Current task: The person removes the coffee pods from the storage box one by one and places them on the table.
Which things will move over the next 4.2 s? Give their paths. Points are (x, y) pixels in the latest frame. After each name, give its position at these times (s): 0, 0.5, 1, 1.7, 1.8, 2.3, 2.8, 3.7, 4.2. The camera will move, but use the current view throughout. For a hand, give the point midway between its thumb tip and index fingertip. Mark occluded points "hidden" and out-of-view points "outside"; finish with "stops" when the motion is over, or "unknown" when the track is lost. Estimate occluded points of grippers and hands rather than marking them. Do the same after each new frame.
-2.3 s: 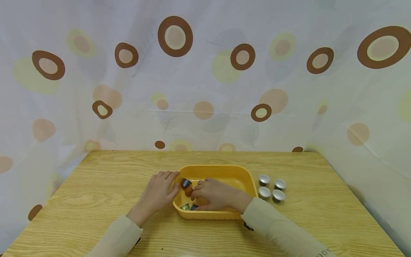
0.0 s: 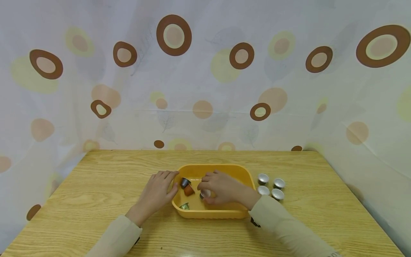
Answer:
dark blue coffee pod: (205, 194) (214, 190) (226, 185) (243, 178) (246, 177) (260, 175) (274, 180) (291, 187) (294, 190)
right hand: (206, 193) (215, 189) (225, 185) (242, 177) (244, 176) (259, 175) (271, 179) (287, 185) (290, 189)

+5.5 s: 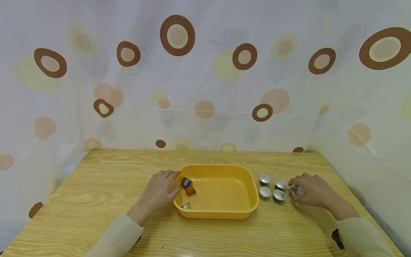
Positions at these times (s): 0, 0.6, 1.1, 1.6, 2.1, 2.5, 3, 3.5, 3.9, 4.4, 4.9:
right hand: (291, 190) (287, 183) (273, 179) (258, 176) (243, 179) (232, 181) (219, 183) (211, 185) (207, 184) stops

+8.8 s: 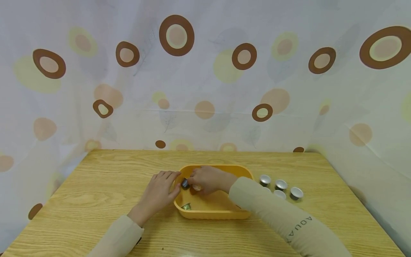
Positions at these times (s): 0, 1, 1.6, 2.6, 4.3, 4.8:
orange-brown coffee pod: (196, 188) (203, 180) (211, 177) (240, 172) (275, 169) (276, 171)
right hand: (199, 188) (206, 179) (213, 175) (238, 172) (273, 170) (274, 171)

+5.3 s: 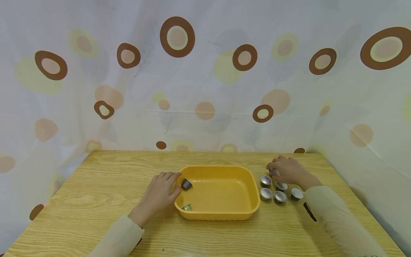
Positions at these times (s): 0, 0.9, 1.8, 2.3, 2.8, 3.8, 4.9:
right hand: (272, 172) (271, 173) (271, 169) (269, 165) (259, 165) (238, 173) (216, 193)

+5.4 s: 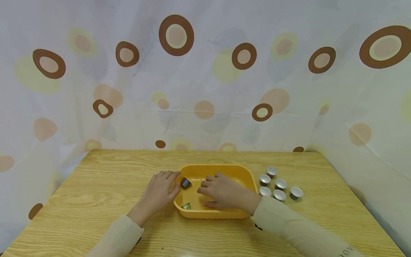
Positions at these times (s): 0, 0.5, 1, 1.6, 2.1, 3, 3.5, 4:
right hand: (206, 197) (200, 199) (194, 200) (191, 201) (191, 204) (191, 203) (193, 202) (196, 200)

